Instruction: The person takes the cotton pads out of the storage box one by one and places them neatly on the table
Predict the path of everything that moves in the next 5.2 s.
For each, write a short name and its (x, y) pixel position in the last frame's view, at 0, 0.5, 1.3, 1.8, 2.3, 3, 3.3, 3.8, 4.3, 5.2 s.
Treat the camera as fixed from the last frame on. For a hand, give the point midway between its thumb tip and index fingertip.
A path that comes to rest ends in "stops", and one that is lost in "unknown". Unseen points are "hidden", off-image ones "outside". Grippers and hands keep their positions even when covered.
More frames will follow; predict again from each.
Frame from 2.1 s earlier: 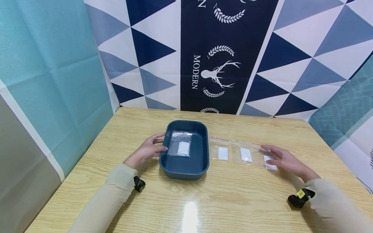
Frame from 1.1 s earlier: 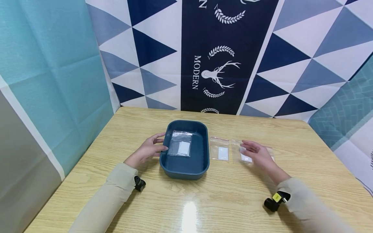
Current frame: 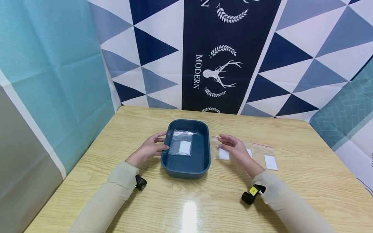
cotton pad in clear zip bag: (182, 144) (182, 144) (182, 144) (182, 144) (182, 144) (182, 144) (182, 144) (181, 144) (181, 141) (183, 135)
right hand: (226, 140) (218, 132) (201, 123) (194, 117) (190, 115) (186, 130) (186, 136) (187, 145) (188, 143) (189, 134)

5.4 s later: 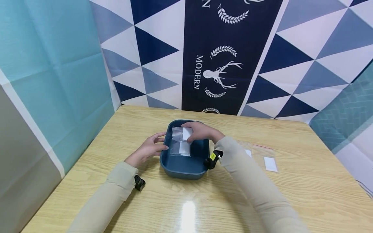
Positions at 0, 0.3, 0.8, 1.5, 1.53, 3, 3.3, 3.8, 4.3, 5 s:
cotton pad in clear zip bag: (184, 134) (187, 135) (195, 138) (213, 149) (214, 149) (224, 183) (225, 186) stops
right hand: (189, 133) (192, 134) (201, 137) (220, 149) (221, 149) (230, 185) (229, 189) (227, 176) (223, 157) (211, 141)

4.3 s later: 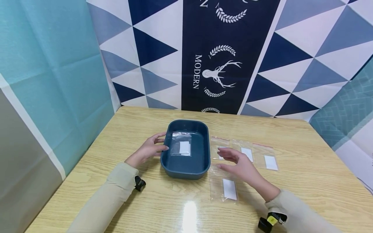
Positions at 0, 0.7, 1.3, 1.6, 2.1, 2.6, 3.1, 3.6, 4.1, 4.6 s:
cotton pad in clear zip bag: (182, 144) (182, 144) (182, 144) (182, 144) (182, 144) (182, 144) (182, 144) (181, 144) (181, 142) (181, 136)
right hand: (223, 157) (211, 141) (200, 129) (197, 123) (192, 120) (188, 126) (185, 141) (187, 146) (188, 141) (187, 137)

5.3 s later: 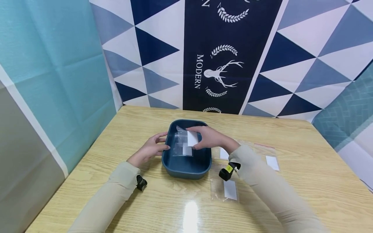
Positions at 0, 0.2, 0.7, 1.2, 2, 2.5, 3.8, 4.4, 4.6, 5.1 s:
cotton pad in clear zip bag: (189, 138) (193, 141) (208, 150) (229, 162) (253, 183) (250, 186) (247, 188) stops
right hand: (195, 138) (199, 141) (214, 151) (236, 164) (258, 185) (256, 190) (231, 160) (218, 148) (213, 144) (199, 133)

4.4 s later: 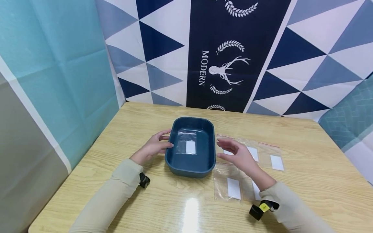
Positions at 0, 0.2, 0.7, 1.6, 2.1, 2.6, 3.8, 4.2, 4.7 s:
right hand: (223, 147) (218, 143) (204, 131) (197, 114) (191, 127) (190, 143) (191, 145) (192, 141) (191, 136)

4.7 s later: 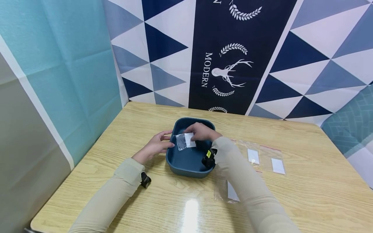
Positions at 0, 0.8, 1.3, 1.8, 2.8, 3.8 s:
cotton pad in clear zip bag: (186, 140) (191, 134) (204, 137) (226, 151) (278, 182) (285, 195)
right hand: (193, 136) (199, 130) (213, 133) (235, 146) (289, 178) unknown

